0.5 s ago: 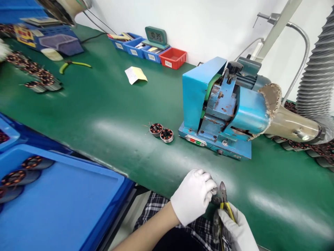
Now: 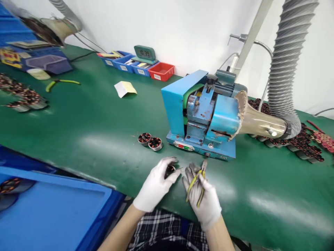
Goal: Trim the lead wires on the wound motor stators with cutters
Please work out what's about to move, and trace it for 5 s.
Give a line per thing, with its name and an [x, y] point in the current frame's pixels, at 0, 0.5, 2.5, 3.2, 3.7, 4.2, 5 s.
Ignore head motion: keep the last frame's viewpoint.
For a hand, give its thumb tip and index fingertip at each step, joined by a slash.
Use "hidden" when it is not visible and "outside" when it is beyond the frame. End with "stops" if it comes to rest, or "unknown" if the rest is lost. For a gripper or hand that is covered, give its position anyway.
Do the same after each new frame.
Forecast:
yellow-handled cutters: [200, 177] hidden hidden [296, 184] stops
copper-wound motor stator: [170, 171] [198, 186] hidden hidden hidden hidden hidden
copper-wound motor stator: [155, 144] [155, 144] [187, 185] [196, 187] [194, 188] [196, 189] [192, 189]
left hand: [177, 170]/[177, 163] [196, 192]/[203, 188] [193, 197]/[192, 171] [201, 199]/[201, 172] [201, 198]/[197, 179] unknown

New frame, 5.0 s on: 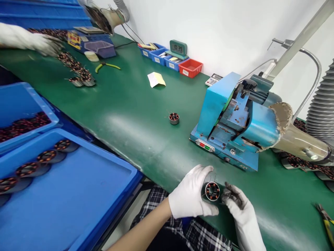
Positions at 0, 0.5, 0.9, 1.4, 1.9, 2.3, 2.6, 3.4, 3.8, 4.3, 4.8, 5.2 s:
copper-wound motor stator: [212, 191] [212, 190] [213, 190] [212, 189] [213, 192] [215, 194] [219, 195] [219, 194] [221, 195] [214, 192] [221, 190] [226, 205]
left hand: [217, 210]/[214, 170] [215, 207]/[217, 183] [217, 204]/[216, 184] [218, 204]/[215, 181] [236, 227]/[242, 184] [218, 207]/[232, 182] [221, 200]/[228, 194] [218, 198]/[222, 199] [218, 199]/[223, 198] [216, 216]/[221, 186] [226, 207]/[229, 192] [225, 225]/[240, 226]
right hand: [224, 197]/[227, 187] [222, 197]/[220, 200] [233, 190]/[232, 187] [227, 197]/[226, 199] unknown

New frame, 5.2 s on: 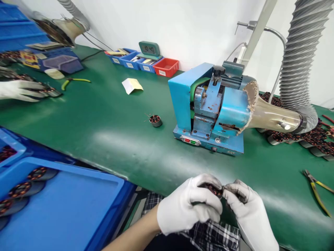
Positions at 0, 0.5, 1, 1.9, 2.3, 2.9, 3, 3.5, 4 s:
yellow-handled cutters: [314, 183] [314, 183] [314, 183] [314, 183] [280, 191] [222, 203] [222, 204] [222, 199] outside
copper-wound motor stator: [211, 191] [209, 192] [211, 193] [207, 191] [214, 190] [214, 191] [215, 192] [200, 178] [203, 177]
left hand: [211, 210]/[223, 207] [211, 209]/[218, 197] [205, 200]/[219, 188] [216, 200]/[216, 185] [214, 191]/[216, 193] [213, 191]/[214, 193] [213, 191]/[214, 193] [204, 178]/[207, 177] [201, 182]/[202, 175]

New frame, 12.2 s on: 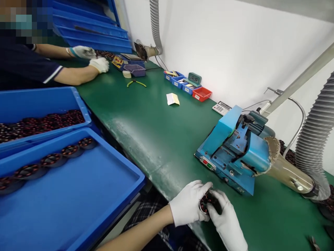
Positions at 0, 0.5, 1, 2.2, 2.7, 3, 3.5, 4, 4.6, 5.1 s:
left hand: [207, 218]/[213, 184] [209, 218]/[209, 185] [207, 219]/[210, 196] [202, 213]/[205, 207] [206, 219]/[203, 209] [207, 220]/[203, 207] [208, 217]/[203, 206] [207, 214]/[205, 207] [211, 223]/[222, 195] [205, 220]/[208, 202]
right hand: [212, 203]/[211, 192] [243, 197]/[244, 197] [242, 199]/[238, 198] [207, 216]/[204, 212] [227, 199]/[226, 199] [218, 211]/[210, 199] [223, 217]/[219, 213] [212, 212]/[209, 215] [220, 213]/[218, 200] [225, 214]/[215, 207]

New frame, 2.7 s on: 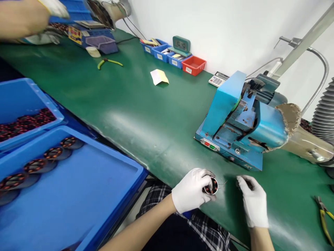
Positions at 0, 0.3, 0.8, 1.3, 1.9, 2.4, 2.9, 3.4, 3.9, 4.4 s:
copper-wound motor stator: [210, 185] [209, 184] [210, 184] [210, 184] [216, 187] [209, 187] [210, 187] [210, 185] [212, 186] [213, 191]
left hand: [215, 198]/[210, 190] [215, 199]/[210, 188] [216, 196]/[210, 188] [215, 194]/[212, 188] [220, 203]/[230, 177] [214, 199]/[215, 183] [216, 212]/[223, 172] [208, 191]/[218, 181] [210, 193]/[212, 191] [210, 192]/[214, 191]
right hand: [235, 177]/[234, 177] [226, 191]/[217, 180] [232, 194]/[227, 190] [219, 192]/[218, 194] [229, 192]/[225, 179] [234, 191]/[223, 186] [211, 197]/[207, 175] [216, 191]/[209, 191] [216, 186]/[219, 198] [222, 191]/[220, 191]

